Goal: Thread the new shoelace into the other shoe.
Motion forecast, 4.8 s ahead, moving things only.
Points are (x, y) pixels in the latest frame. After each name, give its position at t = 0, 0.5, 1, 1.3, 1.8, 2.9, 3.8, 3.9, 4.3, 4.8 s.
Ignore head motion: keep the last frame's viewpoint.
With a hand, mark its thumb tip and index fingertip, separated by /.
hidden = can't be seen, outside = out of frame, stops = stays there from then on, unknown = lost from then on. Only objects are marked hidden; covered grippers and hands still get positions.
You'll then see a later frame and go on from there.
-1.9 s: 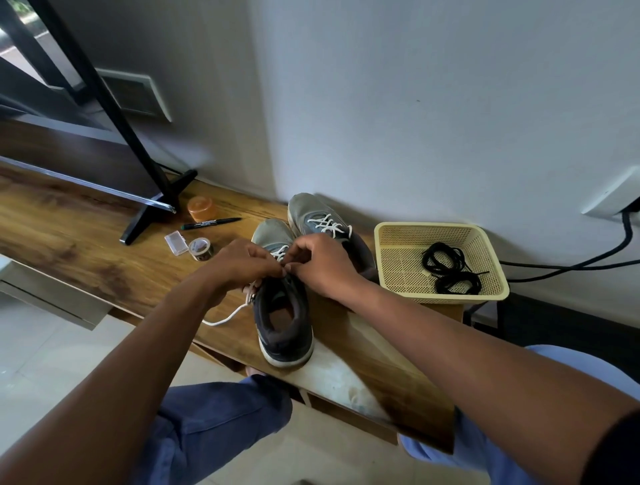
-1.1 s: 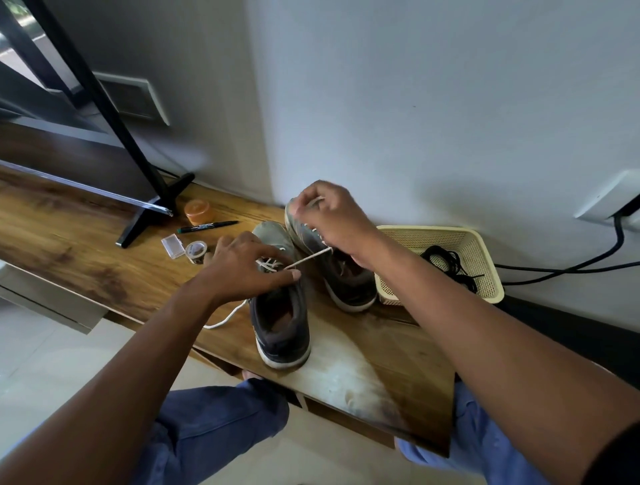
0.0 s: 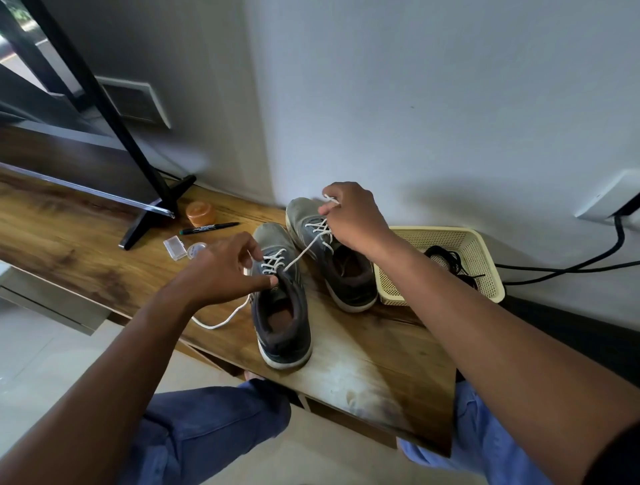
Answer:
white shoelace: (280, 265) (270, 264) (272, 260) (268, 261) (260, 267) (266, 279) (275, 263) stops
left hand: (275, 280)/(259, 261) (270, 282)/(255, 257) (262, 273)/(240, 271) (259, 278)/(249, 284) (240, 285)/(245, 287) (252, 286)/(256, 289) (277, 295)/(268, 282) stops
right hand: (335, 207)/(327, 196) (282, 283)/(285, 245) (307, 216)/(302, 221) (268, 217)/(263, 218) (267, 273)/(271, 274) (254, 279)/(261, 278) (287, 282)/(282, 283) (285, 283)/(283, 284) (281, 280)/(279, 287) (276, 281)/(284, 281)

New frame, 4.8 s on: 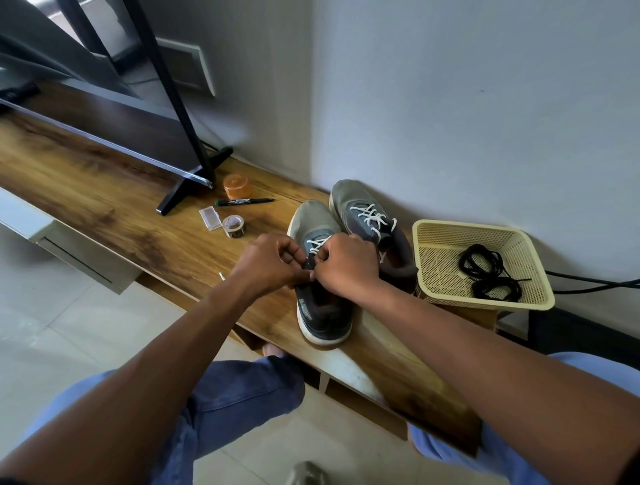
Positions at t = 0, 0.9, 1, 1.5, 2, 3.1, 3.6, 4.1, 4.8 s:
white shoelace: (316, 245) (316, 245) (316, 245) (313, 246) (313, 245) (292, 255) (293, 257) (310, 248) (316, 243)
left hand: (312, 277)/(301, 265) (314, 278)/(302, 266) (312, 278)/(301, 266) (308, 278)/(298, 266) (302, 267)/(297, 261) (237, 203)/(240, 199) (229, 214)/(233, 216) (299, 262)/(297, 257) (272, 139)/(276, 178)
right hand: (313, 262)/(321, 263) (316, 272)/(321, 269) (317, 271)/(321, 268) (309, 270)/(315, 267) (301, 262)/(313, 264) (299, 265)/(299, 248) (300, 268)/(301, 250) (340, 225)/(320, 213) (307, 198)/(302, 195)

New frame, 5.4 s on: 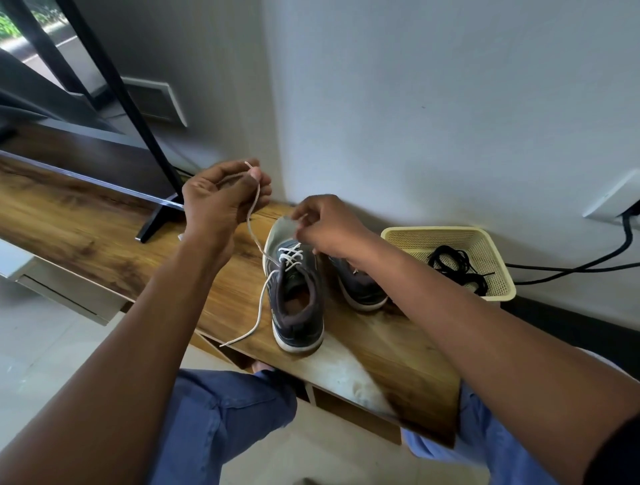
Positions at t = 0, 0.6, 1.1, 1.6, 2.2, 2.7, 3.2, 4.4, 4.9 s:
white shoelace: (284, 258) (300, 251) (295, 247) (292, 245) (291, 246) (291, 246) (288, 247) stops
left hand: (258, 173)/(258, 169) (300, 268)/(300, 267) (297, 260)/(296, 263) (296, 258)/(294, 260) (294, 256)/(290, 260) (292, 254)/(289, 260) (288, 255)/(285, 260) (290, 253)/(289, 260) (291, 264)/(291, 264)
right hand: (299, 234)/(293, 223) (306, 267)/(310, 272) (326, 258)/(317, 264) (300, 256)/(304, 260) (310, 260)/(306, 257) (307, 258)/(304, 255) (302, 256)/(298, 256) (302, 255)/(295, 248) (299, 259)/(300, 253)

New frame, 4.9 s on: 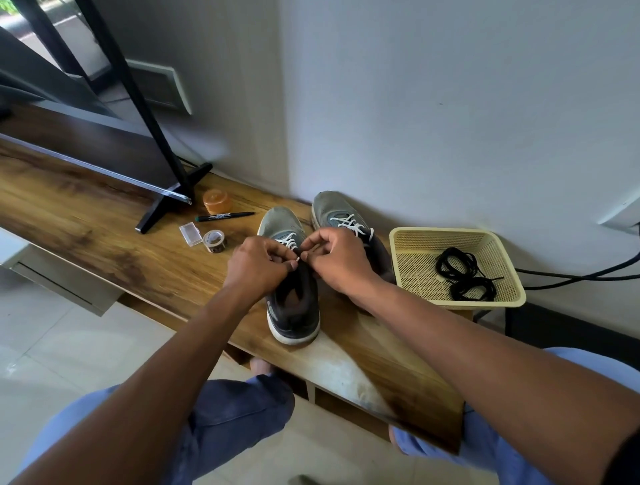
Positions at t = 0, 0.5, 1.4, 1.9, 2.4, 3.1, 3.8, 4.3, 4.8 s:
grey sneaker with white sole: (291, 279) (288, 276) (286, 279) (286, 281) (289, 283) (291, 279) (288, 269) stops
left hand: (295, 262)/(295, 262) (291, 253)/(290, 254) (286, 258)/(283, 266) (298, 264)/(289, 262) (308, 271)/(293, 246) (290, 282)/(266, 228) (279, 256)/(264, 234) (258, 254)/(254, 231) (273, 256)/(260, 249)
right hand: (304, 257)/(304, 251) (300, 252)/(295, 246) (288, 267)/(298, 250) (293, 254)/(293, 254) (324, 205)/(316, 206) (305, 262)/(308, 238) (304, 239)/(302, 243) (308, 248)/(314, 250) (292, 251)/(306, 238)

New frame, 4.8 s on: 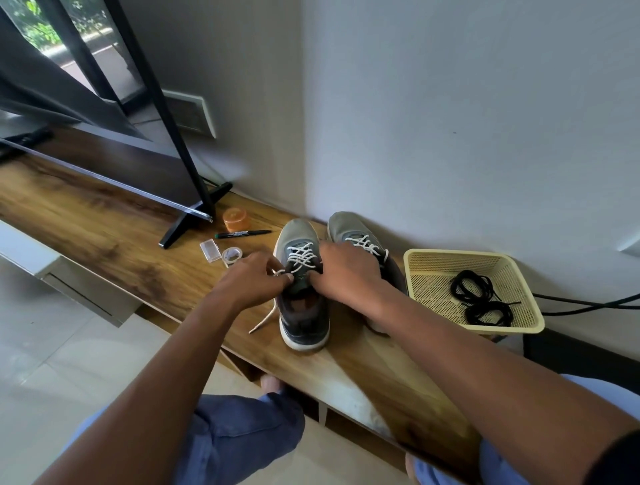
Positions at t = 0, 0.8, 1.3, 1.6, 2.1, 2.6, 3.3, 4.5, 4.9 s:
left hand: (290, 275)/(278, 268) (266, 226)/(252, 257) (289, 213)/(279, 214) (292, 214)/(295, 208) (308, 215)/(301, 213) (303, 221)/(313, 218) (300, 214)/(298, 201) (293, 214)/(296, 200) (293, 213)/(296, 201)
right hand: (309, 271)/(322, 259) (313, 251)/(334, 265) (308, 227)/(312, 226) (318, 219)/(324, 203) (307, 215)/(309, 212) (315, 211)/(314, 212) (300, 211)/(302, 223) (297, 219)/(300, 226) (298, 221)/(299, 226)

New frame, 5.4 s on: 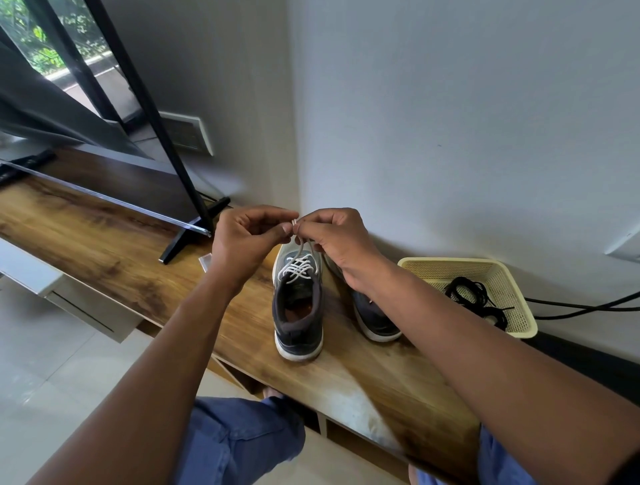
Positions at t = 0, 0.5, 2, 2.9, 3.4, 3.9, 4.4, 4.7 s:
white shoelace: (298, 264) (297, 257) (302, 257) (298, 298) (297, 297) (307, 264) stops
left hand: (289, 230)/(292, 215) (306, 265)/(300, 234) (297, 292)/(277, 266) (298, 289)/(297, 264) (298, 264)/(296, 263) (302, 266)/(302, 262) (299, 265)/(297, 264) (299, 267)/(298, 267)
right hand: (295, 231)/(297, 236) (297, 218)/(295, 220) (301, 210)/(303, 215) (304, 286)/(301, 288) (305, 295)/(301, 299) (316, 270)/(309, 270) (314, 272)/(311, 269) (313, 281)/(317, 269)

